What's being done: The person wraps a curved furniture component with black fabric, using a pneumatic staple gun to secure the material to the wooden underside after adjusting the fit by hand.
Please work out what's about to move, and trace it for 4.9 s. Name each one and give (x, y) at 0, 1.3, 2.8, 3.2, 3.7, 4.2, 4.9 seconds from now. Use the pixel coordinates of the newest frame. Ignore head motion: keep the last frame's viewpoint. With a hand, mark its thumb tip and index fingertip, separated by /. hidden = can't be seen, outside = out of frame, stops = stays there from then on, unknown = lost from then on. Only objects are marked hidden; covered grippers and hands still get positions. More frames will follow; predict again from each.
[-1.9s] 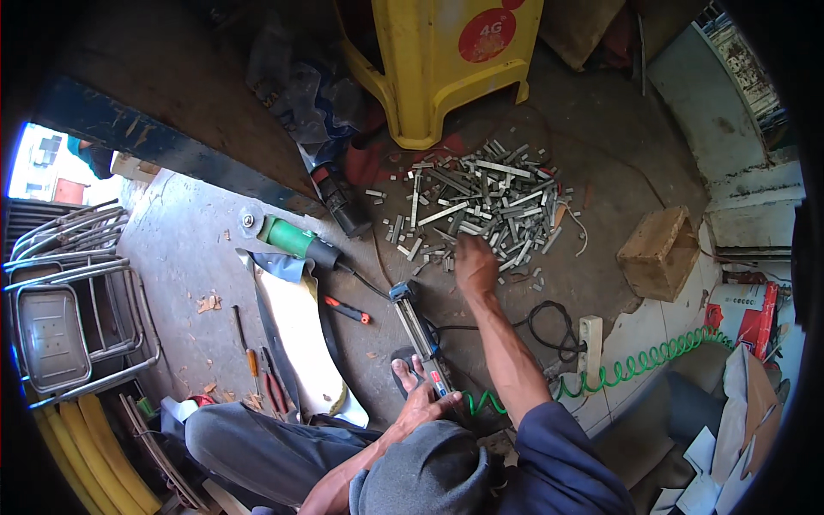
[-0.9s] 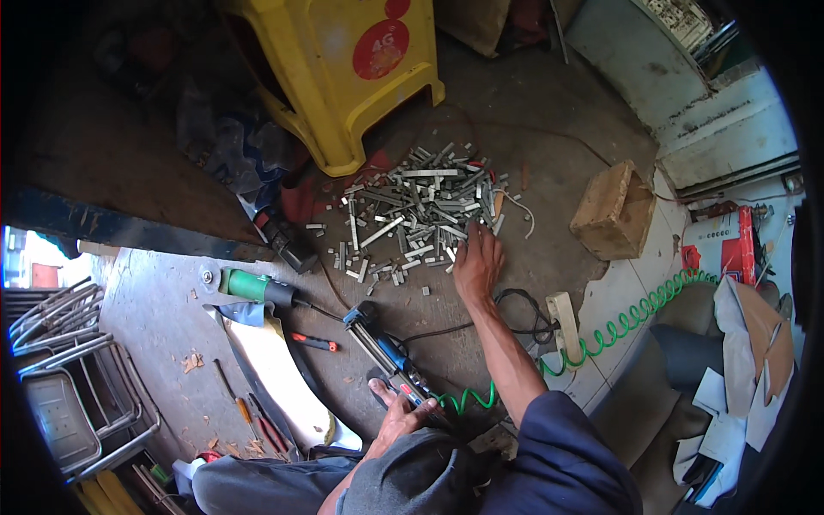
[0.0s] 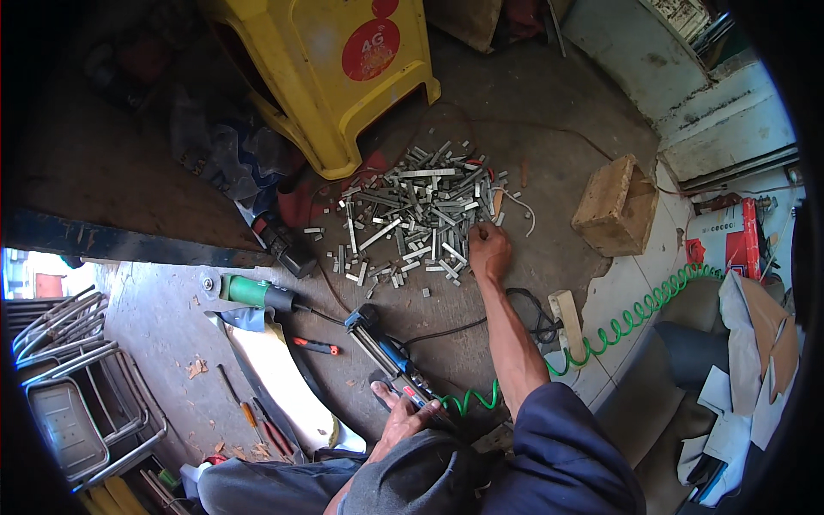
blue pneumatic staple gun: (384, 354) (400, 333) (394, 346) (394, 346) (397, 344) (400, 342) (392, 354)
small strip of staples: hidden hidden hidden hidden (478, 216) (410, 287) (417, 285)
left hand: (437, 404)/(436, 410) (441, 377)/(419, 359) (455, 395)/(410, 378) (454, 396)/(406, 380) (455, 396)/(416, 381) (460, 391)/(423, 374) (438, 371)/(440, 381)
right hand: (475, 226)/(478, 225) (403, 349)/(396, 337) (495, 232)/(494, 209) (478, 221)/(476, 206) (475, 220)/(478, 210) (410, 296)/(410, 277) (407, 302)/(405, 283)

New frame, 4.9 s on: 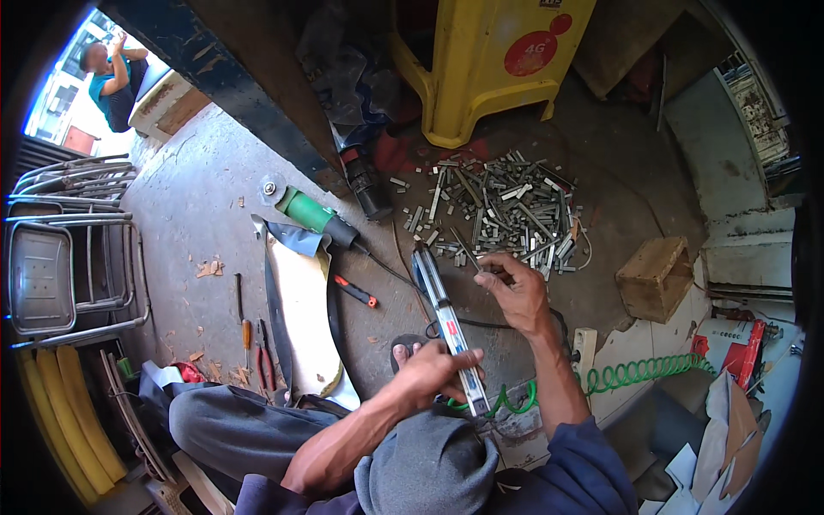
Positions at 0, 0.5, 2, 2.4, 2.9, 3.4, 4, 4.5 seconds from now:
blue pneumatic staple gun: (444, 322) (450, 329) (504, 358) (485, 392) stops
curved wooden panel with black fabric: (303, 309) (303, 309) (310, 312) (222, 304) (140, 441) outside (219, 505) (216, 475)
small strip of staples: (491, 268) (447, 301) hidden hidden hidden hidden hidden hidden
left hand: (481, 353)/(474, 364) (482, 382)/(458, 369) (274, 307)/(287, 309) (188, 313)/(202, 299) (141, 426)/(165, 424) (151, 500)/(147, 467) (155, 476)/(152, 449) (151, 432)/(151, 401)
right hand: (477, 279)/(479, 262) (442, 308)/(442, 298) (511, 381)/(520, 352) (452, 343)/(461, 313) (130, 449)/(90, 338) (155, 504)/(125, 463) (187, 465)/(160, 394) (157, 426)/(169, 378)

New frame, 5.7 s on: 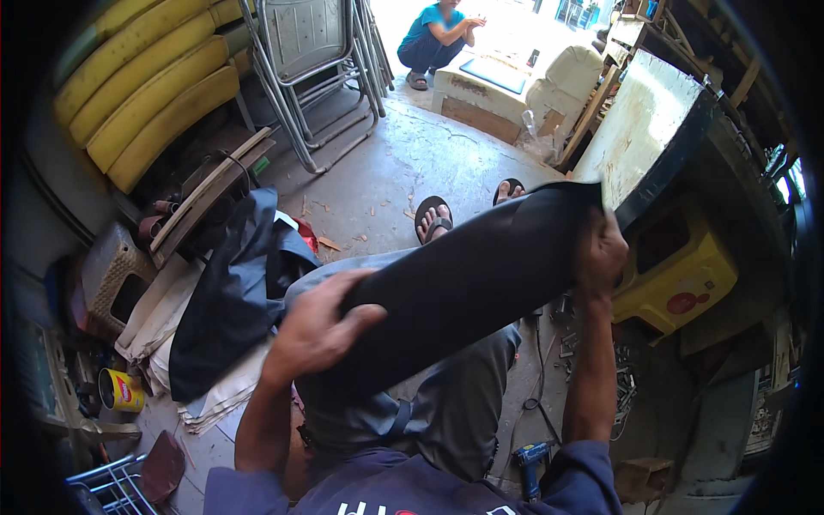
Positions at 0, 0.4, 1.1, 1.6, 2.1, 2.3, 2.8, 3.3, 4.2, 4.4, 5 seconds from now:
curved wooden panel with black fabric: (461, 288) (402, 282) (298, 331) (300, 360) (309, 321) (391, 353) (450, 346) (467, 337) (459, 356) (465, 360) (447, 379)
left hand: (386, 297)/(373, 262) (248, 314)/(271, 275) (253, 405)/(231, 346) (264, 412)/(244, 346) (244, 284)/(306, 235) (380, 295)/(412, 269) (452, 302)/(467, 269) (484, 277)/(461, 271) (443, 252)/(455, 235) (444, 337)/(491, 300) (407, 345)/(470, 325)
right hand: (586, 210)/(581, 215) (585, 282)/(576, 279) (308, 379)/(366, 303) (258, 372)/(264, 285) (313, 263)/(309, 239) (423, 272)/(425, 254) (487, 285)/(494, 276) (502, 260)/(494, 256) (441, 273)/(427, 294) (444, 305)/(425, 292) (396, 320)/(381, 300)

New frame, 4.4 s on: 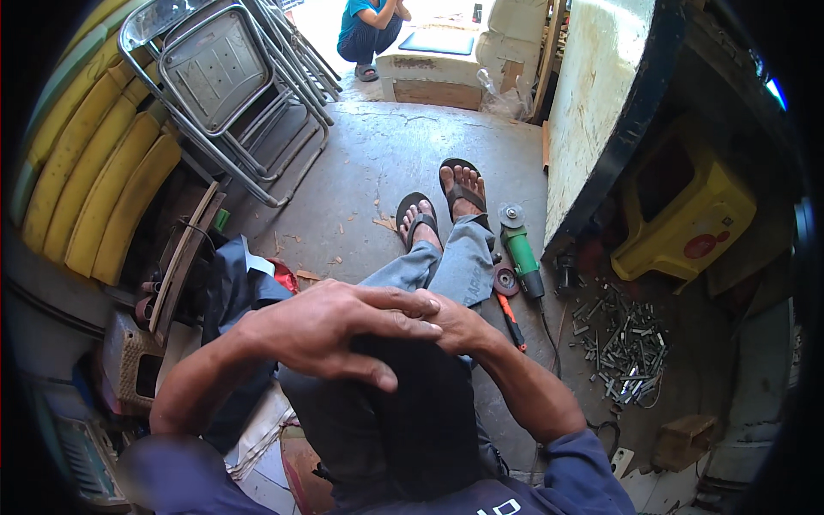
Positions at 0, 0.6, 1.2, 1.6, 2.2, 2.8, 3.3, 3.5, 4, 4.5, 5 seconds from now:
blue pneumatic staple gun: (496, 461) (496, 461) (496, 461) (559, 452) (515, 456) (493, 450) (500, 440) (500, 436) (538, 434) (530, 416) (504, 425)
curved wooden panel with black fabric: (422, 406) (413, 422) (250, 292) (453, 325) (452, 309) (458, 304) (462, 307) (462, 306) (463, 310) (455, 302) (452, 298)
left hand: (383, 394)/(435, 339) (353, 403)/(416, 371) (134, 279)/(144, 208) (444, 409)/(459, 382) (435, 405)/(454, 382) (434, 408)/(451, 387) (426, 409)/(443, 393) (417, 410)/(435, 395) (469, 417)/(451, 392) (468, 388)/(460, 393) (463, 391)/(458, 391)
right hand: (395, 345)/(376, 330) (356, 364)/(340, 344) (577, 383)/(579, 382) (544, 465)/(577, 445) (507, 467)/(514, 457) (496, 460)/(506, 450) (510, 446)/(515, 433) (508, 442)/(516, 432) (541, 433)/(549, 428) (530, 415)/(535, 399) (522, 412)/(526, 393)

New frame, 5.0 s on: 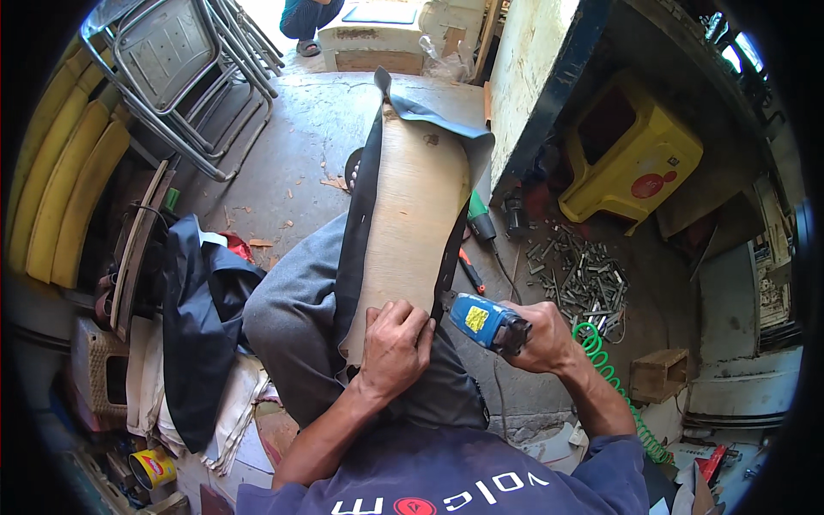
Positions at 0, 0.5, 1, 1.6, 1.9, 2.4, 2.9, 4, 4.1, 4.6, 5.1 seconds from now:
blue pneumatic staple gun: (484, 322) (480, 336) (502, 356) (468, 365) (511, 359) (504, 393) stops
curved wooden panel with black fabric: (408, 232) (406, 230) (406, 229) (409, 234) (405, 235) (420, 232) (305, 318) (311, 380) (305, 367) (338, 340) (354, 315)
left hand: (431, 325)/(426, 324) (426, 325)/(422, 322) (422, 323)/(421, 320) (426, 322)/(426, 315) (437, 328)/(430, 320) (431, 344)/(417, 316) (322, 330)/(299, 295) (210, 354)/(255, 296) (235, 333)/(256, 300) (326, 347)/(322, 269) (326, 257)/(345, 235)
right hand: (495, 338)/(495, 317) (488, 355)/(488, 331) (495, 372)/(502, 348) (466, 386)/(476, 350) (508, 378)/(517, 363) (485, 372)/(499, 345) (374, 404)/(366, 362) (260, 389)/(311, 306) (260, 373)/(313, 310) (301, 320)/(331, 281) (292, 254)/(316, 256)

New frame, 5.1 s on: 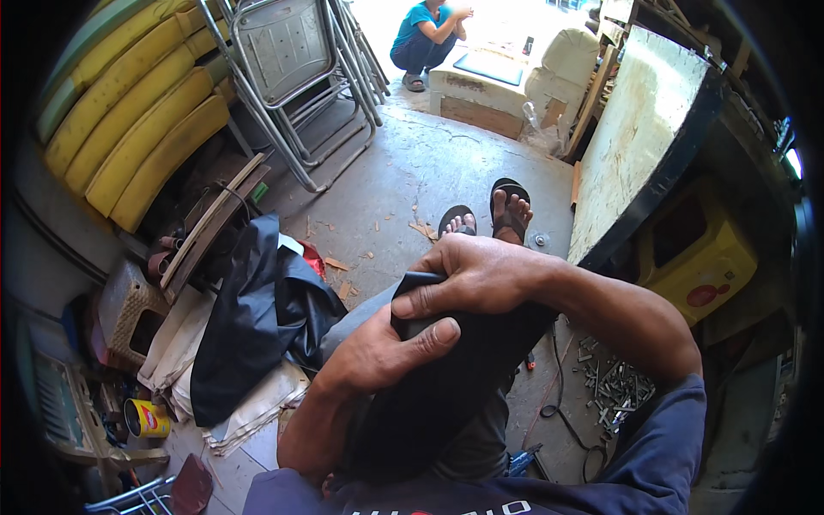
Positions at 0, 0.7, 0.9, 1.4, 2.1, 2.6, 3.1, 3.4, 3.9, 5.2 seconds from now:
curved wooden panel with black fabric: (440, 373) (483, 382) (488, 386) (458, 383) (410, 383) (448, 368) (454, 371) (453, 377) (457, 378) (441, 383)
left hand: (439, 322)/(445, 299) (483, 312)/(497, 313) (479, 321)/(500, 313) (436, 298)/(462, 304) (391, 294)/(407, 301) (440, 304)/(426, 294) (446, 311)/(441, 309) (457, 319)/(449, 308) (449, 325)/(445, 312) (449, 310)/(446, 299)
right hand: (403, 308)/(417, 311) (419, 341)/(450, 322) (395, 354)/(438, 323) (511, 254)/(511, 285) (433, 335)/(450, 293) (467, 310)/(455, 284) (473, 309)/(455, 281) (475, 306)/(466, 287) (490, 306)/(467, 287) (484, 314)/(467, 301)

